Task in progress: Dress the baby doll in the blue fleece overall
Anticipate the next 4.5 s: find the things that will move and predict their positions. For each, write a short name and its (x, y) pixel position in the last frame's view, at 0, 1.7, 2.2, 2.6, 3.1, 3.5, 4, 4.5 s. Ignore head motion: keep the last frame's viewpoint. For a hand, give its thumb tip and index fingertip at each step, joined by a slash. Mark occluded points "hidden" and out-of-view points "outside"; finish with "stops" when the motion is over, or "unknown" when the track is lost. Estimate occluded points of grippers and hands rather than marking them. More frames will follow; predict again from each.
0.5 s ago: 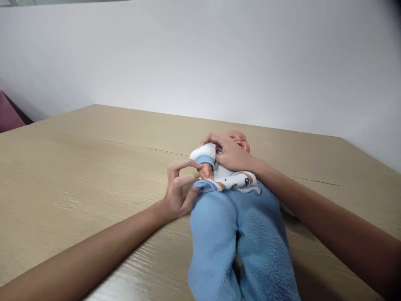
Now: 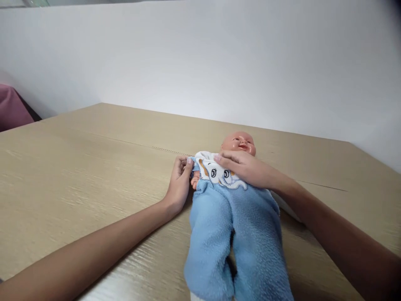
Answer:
blue fleece overall: (233, 219) (230, 218) (231, 217) (230, 219) (228, 219) (228, 222) stops
right hand: (212, 161)/(214, 166) (229, 159)/(230, 161) (233, 158)/(234, 160) (230, 170)/(236, 171) (230, 169)/(237, 172) (283, 209)/(288, 187) (309, 213)/(317, 197) (265, 185)/(265, 172)

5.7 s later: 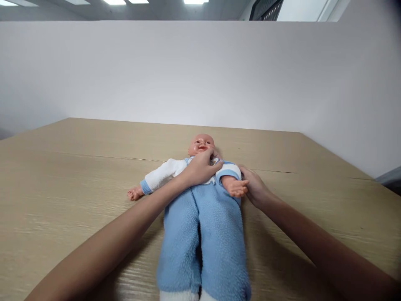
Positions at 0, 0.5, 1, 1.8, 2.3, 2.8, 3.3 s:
left hand: (224, 161)/(219, 162) (215, 162)/(218, 158) (216, 163)/(220, 161) (223, 163)/(222, 161) (231, 167)/(230, 163) (241, 185)/(232, 184) (246, 179)/(242, 167)

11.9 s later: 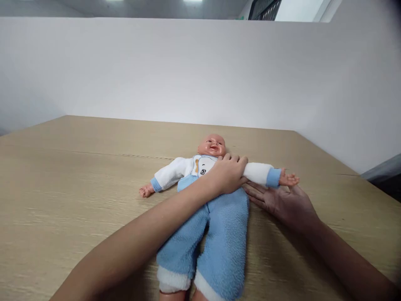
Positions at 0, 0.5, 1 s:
left hand: (246, 174)/(242, 165) (211, 168)/(208, 160) (181, 175)/(176, 180)
right hand: (278, 168)/(247, 174) (261, 183)/(252, 182) (249, 180)/(245, 188)

